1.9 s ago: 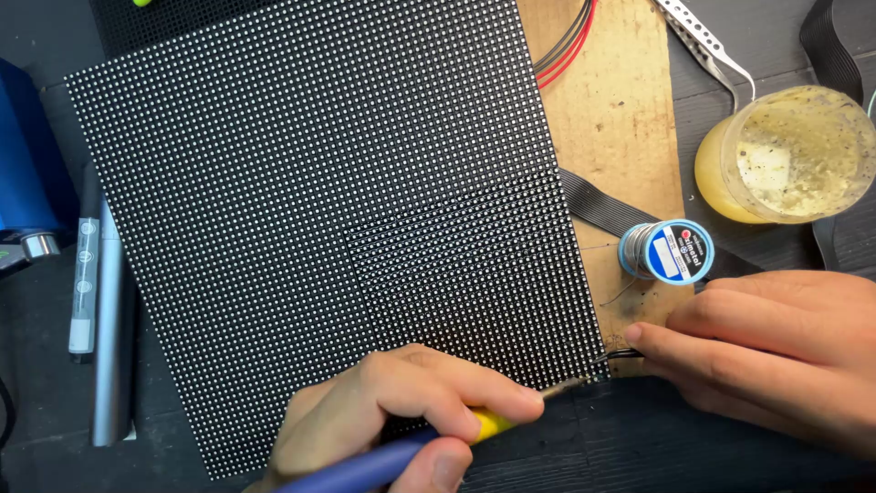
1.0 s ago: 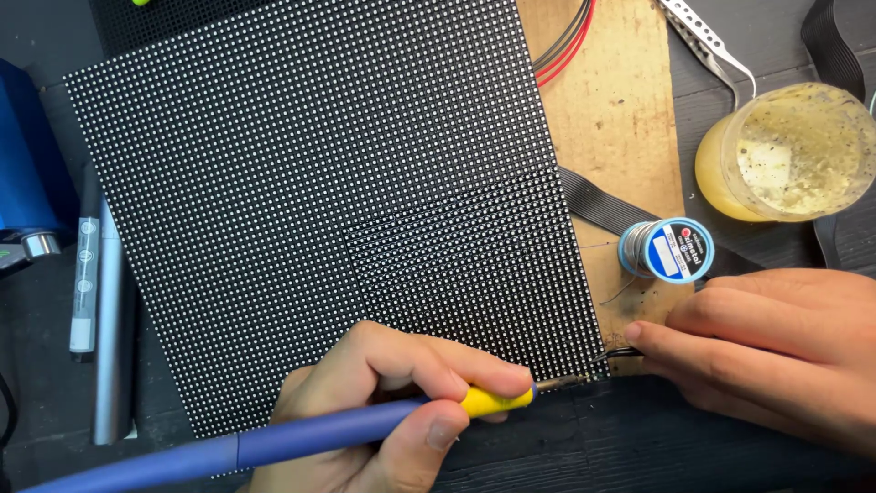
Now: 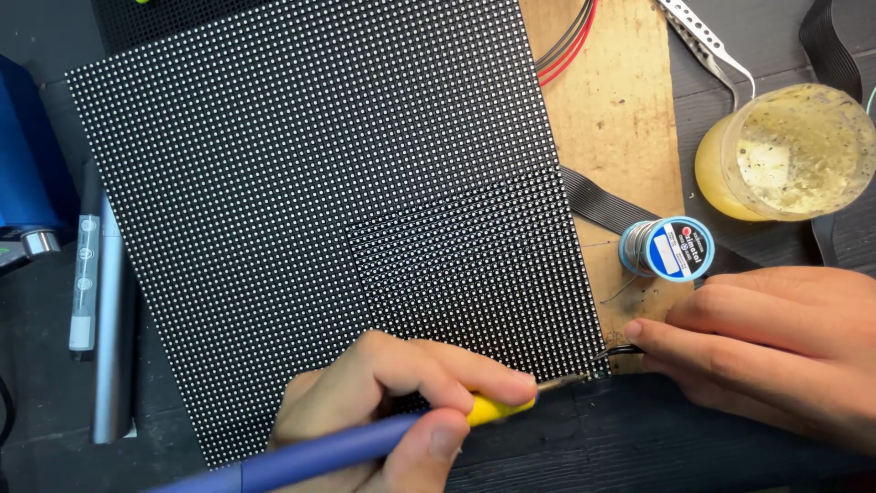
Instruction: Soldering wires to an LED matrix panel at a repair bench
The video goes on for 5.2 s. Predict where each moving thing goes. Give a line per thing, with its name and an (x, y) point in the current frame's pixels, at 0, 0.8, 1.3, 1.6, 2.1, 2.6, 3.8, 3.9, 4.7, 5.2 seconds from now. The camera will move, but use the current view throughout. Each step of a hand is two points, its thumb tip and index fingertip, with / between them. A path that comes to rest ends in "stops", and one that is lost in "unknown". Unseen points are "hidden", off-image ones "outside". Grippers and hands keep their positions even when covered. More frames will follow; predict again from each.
blue and yellow soldering iron: (404, 430) (401, 422) (418, 452) (416, 442) (407, 430) (408, 430) (433, 460) (437, 470) (385, 473) (377, 465)
black curved tweezers: (664, 356) (665, 356) (669, 365) (669, 369) (668, 367) (668, 367) (679, 388) (688, 402) (657, 414) (657, 414)
blue spool of solder wire: (667, 249) (667, 249) (667, 249) (667, 249) (667, 249) (667, 249) (667, 249) (667, 249) (699, 280) (679, 359)
left hand: (458, 398)/(466, 404) (462, 392)/(462, 396) (475, 435)/(481, 431) (467, 423)/(473, 416) (462, 403)/(469, 405) (466, 401)/(466, 407) (480, 455)/(486, 440) (487, 473)/(483, 459) (440, 448)/(451, 441) (432, 443)/(443, 437)
right hand: (668, 372)/(625, 327) (670, 372)/(621, 328) (662, 384)/(631, 340) (659, 382)/(622, 342) (654, 381)/(614, 343) (653, 382)/(617, 343) (647, 408)/(659, 373) (666, 438)/(677, 366) (698, 334)/(657, 274) (674, 414)/(638, 371)

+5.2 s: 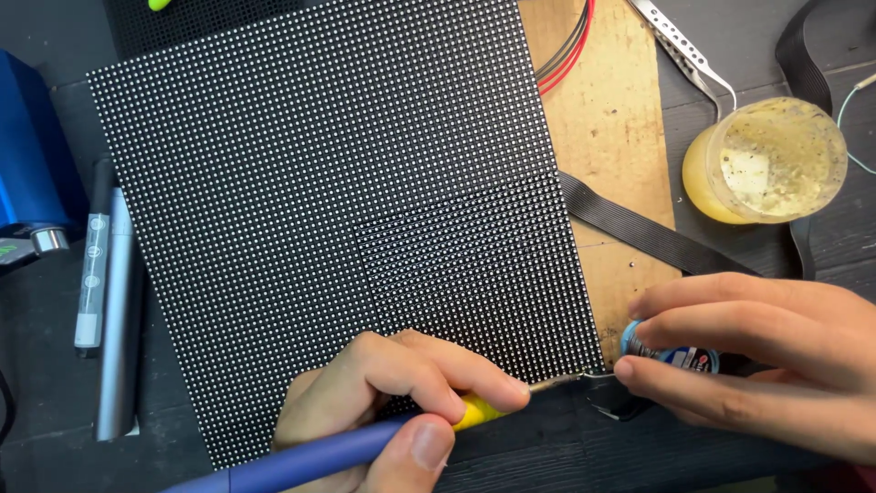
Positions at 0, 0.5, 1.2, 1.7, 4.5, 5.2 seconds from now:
blue and yellow soldering iron: (398, 433) (420, 439) (446, 463) (444, 467) hidden outside
blue spool of solder wire: (668, 352) (667, 348) (665, 350) (660, 353) (641, 276) (645, 320)
left hand: (448, 411)/(456, 410) (472, 429)/(477, 423) (484, 464)/(485, 449) (484, 466)/(487, 455) unknown
right hand: (663, 402)/(630, 361) (662, 395)/(620, 364) (659, 389)/(613, 370) (664, 389)/(607, 370) (608, 314)/(596, 295) (613, 351)/(598, 330)

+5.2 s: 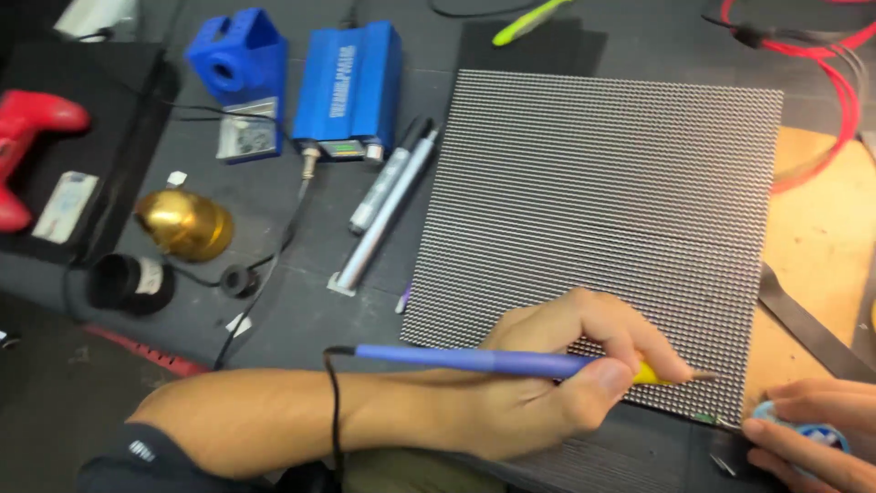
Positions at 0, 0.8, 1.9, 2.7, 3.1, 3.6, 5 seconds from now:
blue and yellow soldering iron: (554, 367) (642, 365) (654, 378) (653, 376) (659, 376) (555, 397) (662, 381)
left hand: (629, 364)/(641, 370) (681, 368)/(671, 377) (696, 389)/(677, 393) (694, 383)/(677, 384) (699, 385)/(682, 391) (640, 418)/(649, 411) (703, 385)/(684, 396)
right hand: (759, 441)/(756, 413) (798, 459)/(757, 415) (792, 461)/(751, 418) (795, 454)/(749, 416) (792, 463)/(752, 419) (730, 425)/(726, 388) (801, 465)/(758, 424)

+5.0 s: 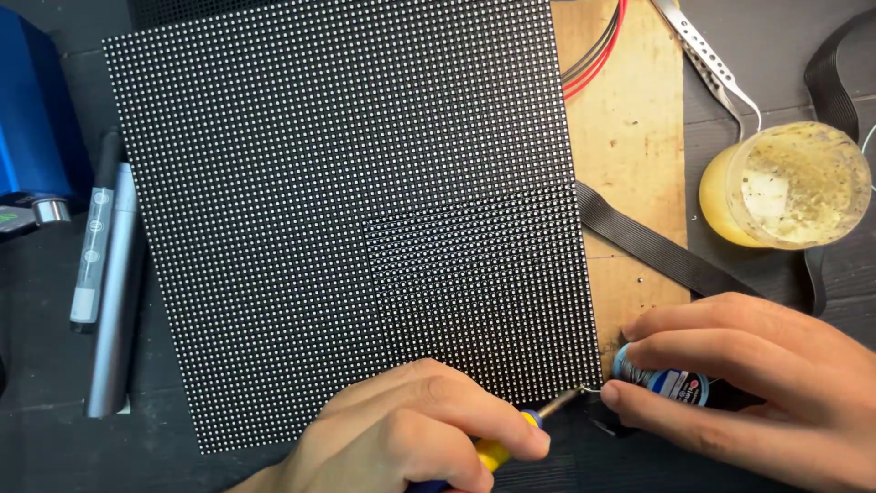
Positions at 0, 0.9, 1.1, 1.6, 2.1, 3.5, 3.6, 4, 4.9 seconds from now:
blue and yellow soldering iron: (441, 482) (449, 475) (450, 476) (451, 476) (452, 474) (469, 470) (490, 475) (475, 472) (463, 468)
right hand: (656, 423)/(606, 394) (652, 419)/(601, 390) (651, 418)/(603, 389) (647, 422)/(608, 384) (647, 421)/(608, 381) (663, 403)/(606, 379) stops

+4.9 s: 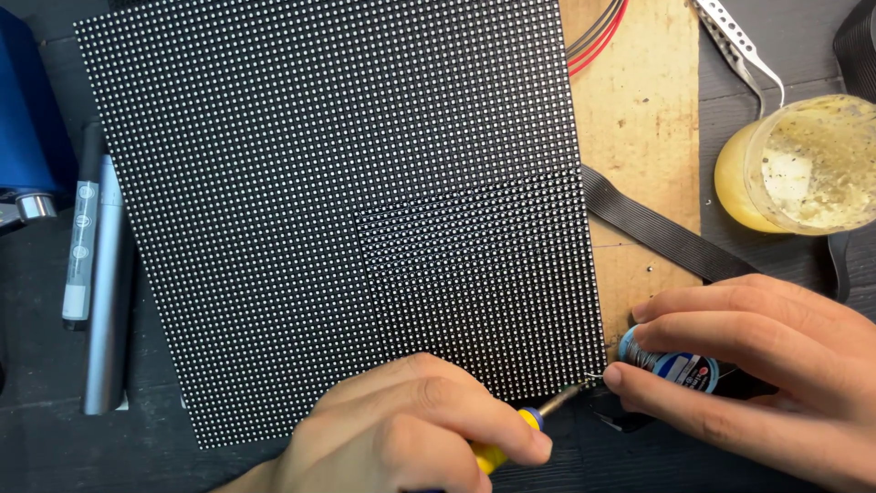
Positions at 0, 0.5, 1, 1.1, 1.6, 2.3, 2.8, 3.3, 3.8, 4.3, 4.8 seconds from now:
blue and yellow soldering iron: (448, 479) (428, 464) (421, 462) (416, 456) (415, 459) (418, 455) (417, 461) (450, 484) (393, 456) (372, 443) (402, 472)
left hand: (474, 482)/(477, 482) (481, 454)/(464, 475) (472, 453)/(463, 470) (464, 443)/(461, 465) (456, 445)/(459, 462) (460, 444)/(462, 462) (451, 449)/(460, 465) (463, 476)/(479, 489) (443, 431)/(457, 439) (436, 389)/(466, 411) (456, 441)/(456, 437)
right hand: (668, 399)/(605, 376) (665, 401)/(604, 373) (668, 402)/(606, 373) (666, 401)/(607, 372) (671, 402)/(604, 370) (657, 398)/(602, 368) (660, 397)/(600, 369) (660, 397)/(598, 372) (659, 394)/(598, 373) stops

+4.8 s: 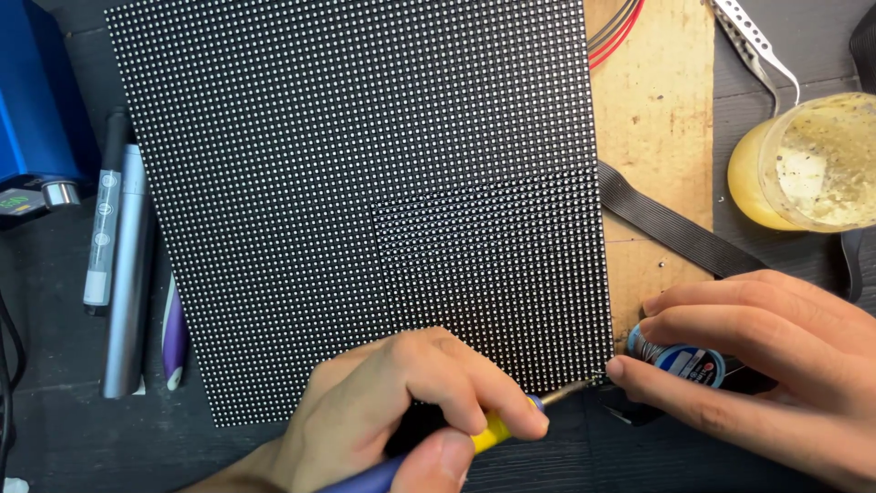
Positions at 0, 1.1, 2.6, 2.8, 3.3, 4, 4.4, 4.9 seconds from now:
blue and yellow soldering iron: (420, 459) (385, 425) (448, 475) (447, 474) (445, 474) (391, 431) (422, 449) (464, 477)
left hand: (474, 429)/(474, 425) (458, 359)/(462, 364) (498, 469)/(493, 463) (497, 467)/(496, 461) (494, 457)/(492, 464) (463, 378)/(470, 370) (485, 412)/(470, 397) (494, 482)/(492, 474)

